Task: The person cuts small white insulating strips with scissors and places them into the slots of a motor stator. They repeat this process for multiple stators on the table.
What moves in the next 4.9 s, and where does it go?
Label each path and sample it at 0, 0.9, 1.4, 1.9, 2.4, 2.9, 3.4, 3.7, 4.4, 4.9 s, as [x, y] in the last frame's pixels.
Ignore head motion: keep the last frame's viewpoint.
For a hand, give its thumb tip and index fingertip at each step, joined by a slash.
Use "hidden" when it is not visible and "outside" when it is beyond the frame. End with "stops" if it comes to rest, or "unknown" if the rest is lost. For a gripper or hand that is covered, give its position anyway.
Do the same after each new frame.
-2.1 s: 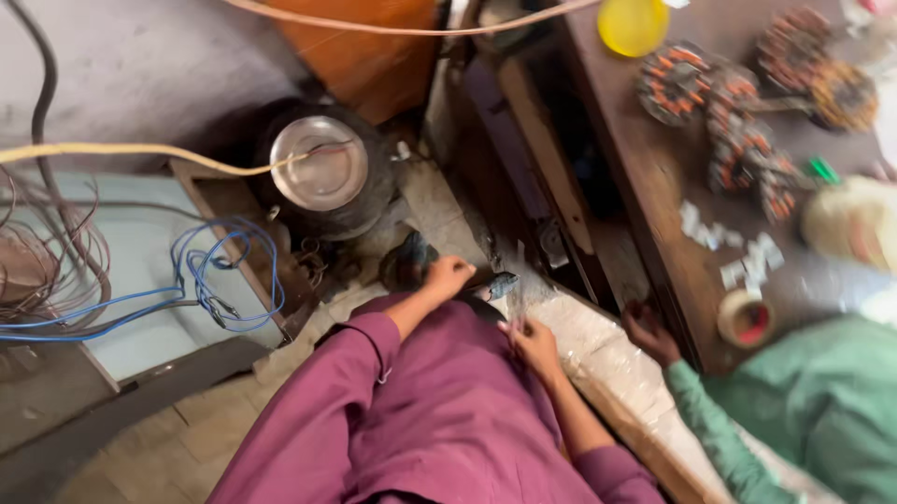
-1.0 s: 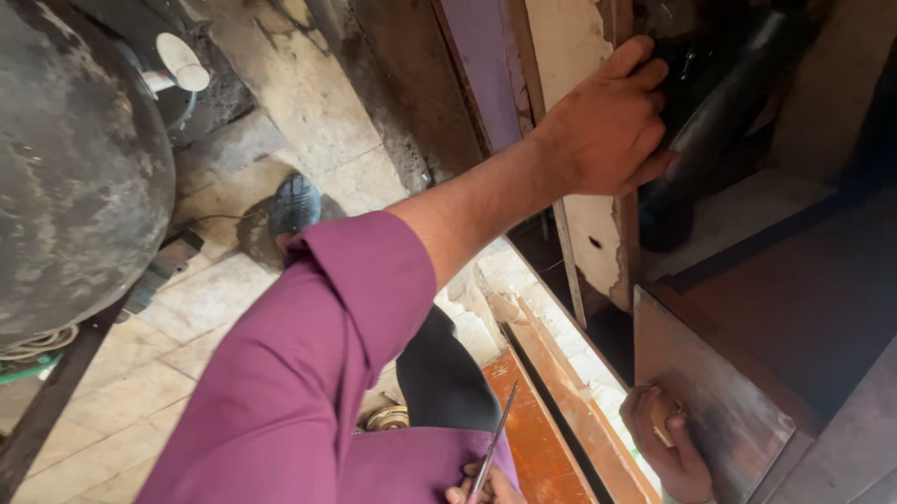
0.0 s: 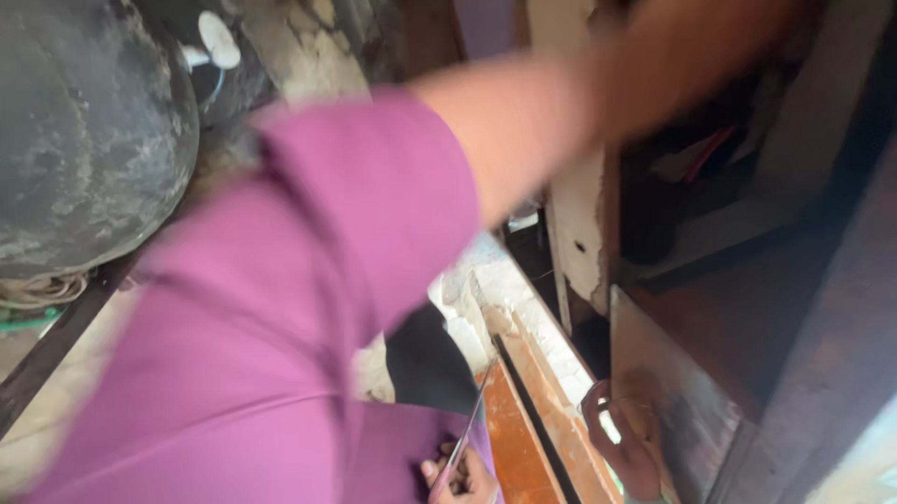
scissors with maroon handles: [465, 437] [499, 439] [531, 440] [518, 489] outside outside outside outside [551, 503] outside
red-handled pliers and black snips: hidden hidden hidden [652, 405] outside outside hidden hidden hidden hidden
small white insulating strip: hidden hidden hidden hidden hidden hidden hidden hidden [871, 445] [896, 486]
left hand: [735, 95]/[801, 14] [642, 154]/[641, 137] [615, 161]/[612, 147] [487, 306]/[489, 260] outside outside [867, 465]/outside [855, 439]/outside [864, 452]/[868, 436] outside/[891, 476]
right hand: [455, 442]/[451, 436] [690, 461]/[631, 433] outside/[661, 469] [512, 464]/[528, 432] outside outside outside outside outside outside

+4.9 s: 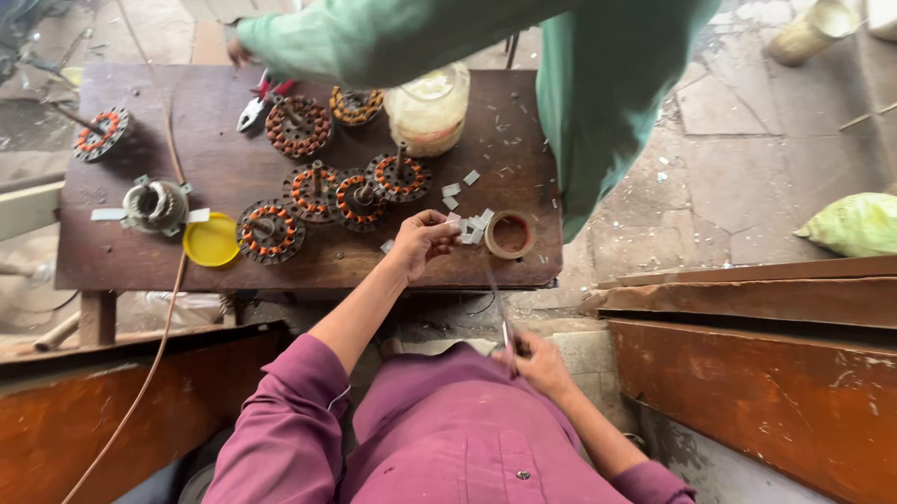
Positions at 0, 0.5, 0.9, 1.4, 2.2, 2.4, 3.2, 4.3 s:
scissors with maroon handles: [505, 322] [458, 295] [456, 305] [474, 307] [449, 298] [450, 294] [448, 297] [508, 308]
small white insulating strip: [453, 223] [441, 255] [438, 258] [416, 246] hidden hidden hidden hidden
left hand: [453, 225]/[450, 223] [435, 259]/[441, 255] [431, 261]/[437, 256] [420, 245]/[419, 237] [424, 259]/[430, 249] [425, 261]/[431, 251] [430, 261]/[434, 254] [456, 241]/[460, 231]
right hand: [495, 355]/[502, 348] [450, 335]/[469, 321] [446, 337]/[456, 324] [464, 330]/[471, 334] [439, 338]/[459, 325] [435, 330]/[456, 313] [436, 334]/[453, 318] [498, 331]/[500, 339]

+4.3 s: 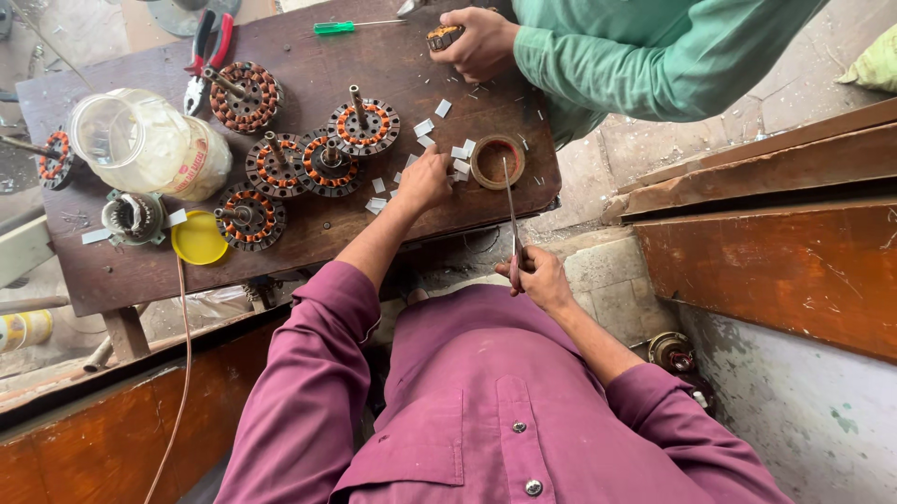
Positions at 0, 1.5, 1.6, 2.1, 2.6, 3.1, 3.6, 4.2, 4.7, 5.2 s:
scissors with maroon handles: [514, 235] [467, 231] [474, 232] [466, 232] [510, 225] [474, 229] [479, 229] [539, 223] [517, 224] [492, 221]
left hand: [447, 177]/[449, 166] [437, 188]/[440, 176] [438, 187]/[440, 177] [436, 191]/[437, 185] [445, 169]/[432, 157] [446, 186]/[450, 176] [438, 190]/[436, 180] [470, 172]/[469, 163] [453, 148]/[453, 139] [431, 153]/[430, 141]
right hand: [508, 261]/[512, 268] [465, 260]/[472, 258] [467, 261]/[475, 257] [467, 257]/[474, 258] [506, 251]/[509, 255] [470, 265]/[488, 257] [479, 247]/[485, 252] [531, 248]/[531, 255] [516, 252]/[518, 257] [495, 247]/[500, 253]

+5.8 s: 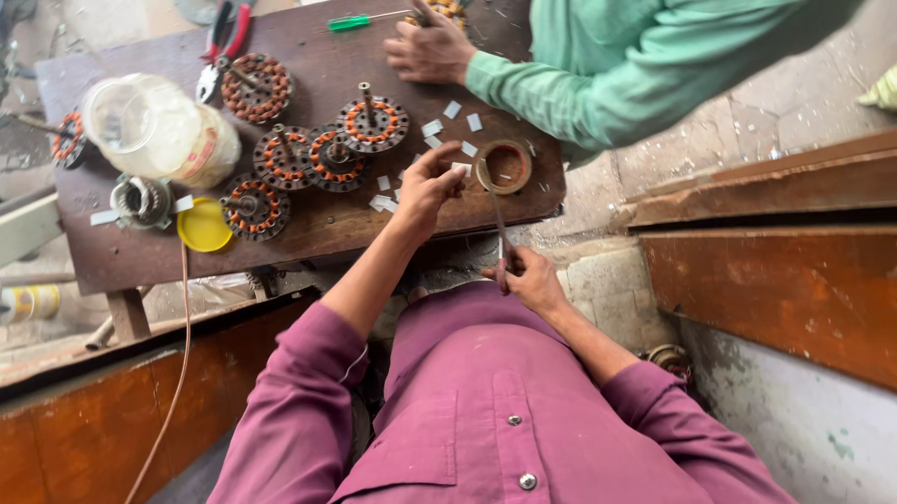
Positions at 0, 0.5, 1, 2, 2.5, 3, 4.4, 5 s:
scissors with maroon handles: [502, 238] [484, 236] [506, 157] stops
grey stator with copper coils: [373, 123] [373, 123] [373, 123] [373, 123] [373, 123] [373, 123] [374, 208] [371, 208]
small white insulating strip: [461, 169] [469, 185] [431, 219] [395, 247] [467, 229] [490, 213] [369, 194] [371, 192]
left hand: [461, 171]/[459, 155] [460, 187]/[465, 178] [434, 223]/[436, 207] [393, 244]/[400, 236] [460, 228]/[464, 220] [418, 195]/[423, 169] [366, 202]/[375, 185] [366, 200]/[375, 185]
right hand: [497, 261]/[502, 268] [478, 261]/[493, 254] [519, 202]/[528, 197] [402, 258]/[399, 239] [472, 241]/[471, 229] [494, 220]/[493, 216] [376, 196]/[379, 193] [377, 190]/[381, 190]

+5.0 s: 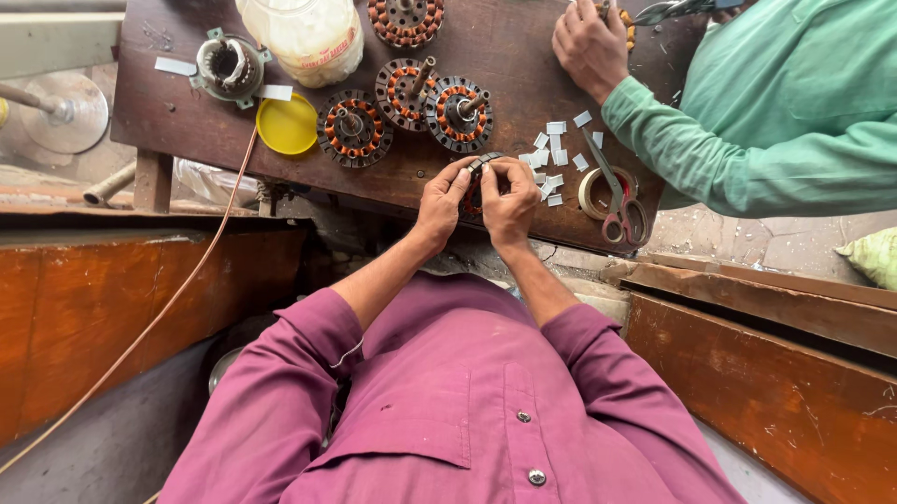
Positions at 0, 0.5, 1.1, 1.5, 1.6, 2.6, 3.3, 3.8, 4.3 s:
scissors with maroon handles: [614, 193] [614, 193] [518, 232] [509, 209] [508, 208] [629, 206] stops
small white insulating strip: [476, 165] [487, 162] [500, 159] [497, 162] [497, 162] [498, 176] [470, 167] hidden hidden
small white insulating strip: hidden hidden hidden hidden hidden hidden hidden [529, 162] [507, 165]
left hand: [467, 171]/[480, 159] [501, 171]/[504, 161] [493, 160]/[498, 148] [491, 165]/[497, 158] [492, 166]/[497, 158] [490, 176]/[493, 165] [460, 169]/[473, 162] [474, 176]/[472, 160] [498, 168]/[495, 160]
right hand: [487, 167]/[489, 169] [555, 199]/[551, 191] [513, 256]/[529, 200] [483, 253]/[511, 182] [489, 250]/[510, 185] [510, 182]/[505, 174] [474, 176]/[479, 174] [522, 171]/[523, 163] [510, 172]/[513, 161]

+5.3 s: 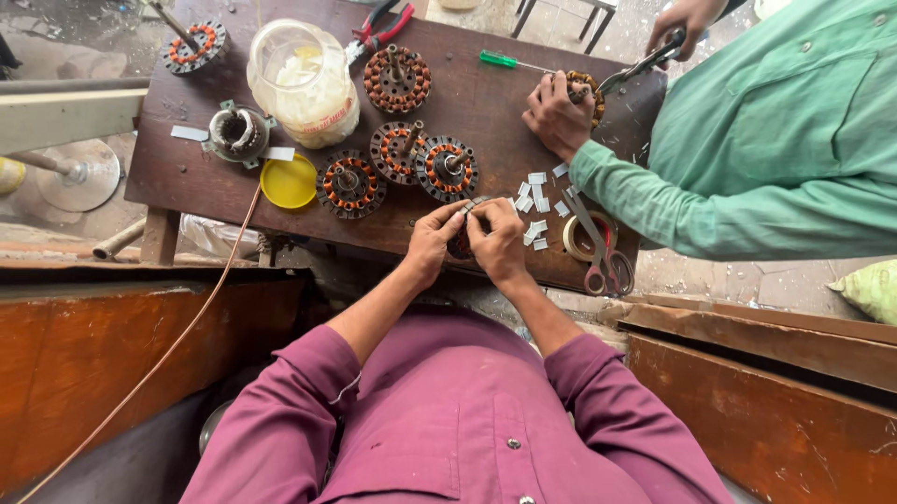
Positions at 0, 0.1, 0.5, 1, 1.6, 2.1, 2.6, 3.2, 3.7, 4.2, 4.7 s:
scissors with maroon handles: [598, 248] [598, 248] [598, 248] [598, 248] [598, 248] [598, 248] [598, 248] [598, 248] [553, 255] [510, 262] [496, 239]
small white insulating strip: hidden hidden hidden hidden [548, 195] [477, 230] [471, 213] [465, 210] [481, 213] [481, 207] [477, 206]
left hand: [460, 215]/[470, 203] [459, 214]/[470, 202] [470, 214]/[463, 201] [466, 214]/[458, 205] [468, 211]/[463, 203] [476, 235]/[474, 225] [453, 215]/[462, 201] [460, 211]/[469, 202] [477, 211]/[484, 203] [475, 205]/[478, 196] [472, 207]/[477, 199]
right hand: [470, 217]/[473, 214] [470, 222]/[471, 215] [503, 216]/[502, 205] [544, 215]/[532, 206] [542, 201]/[545, 190] [488, 234]/[482, 229] [474, 223]/[475, 221] [470, 217]/[474, 218] [578, 265]/[588, 246] [490, 306]/[508, 247] [477, 285]/[490, 222]

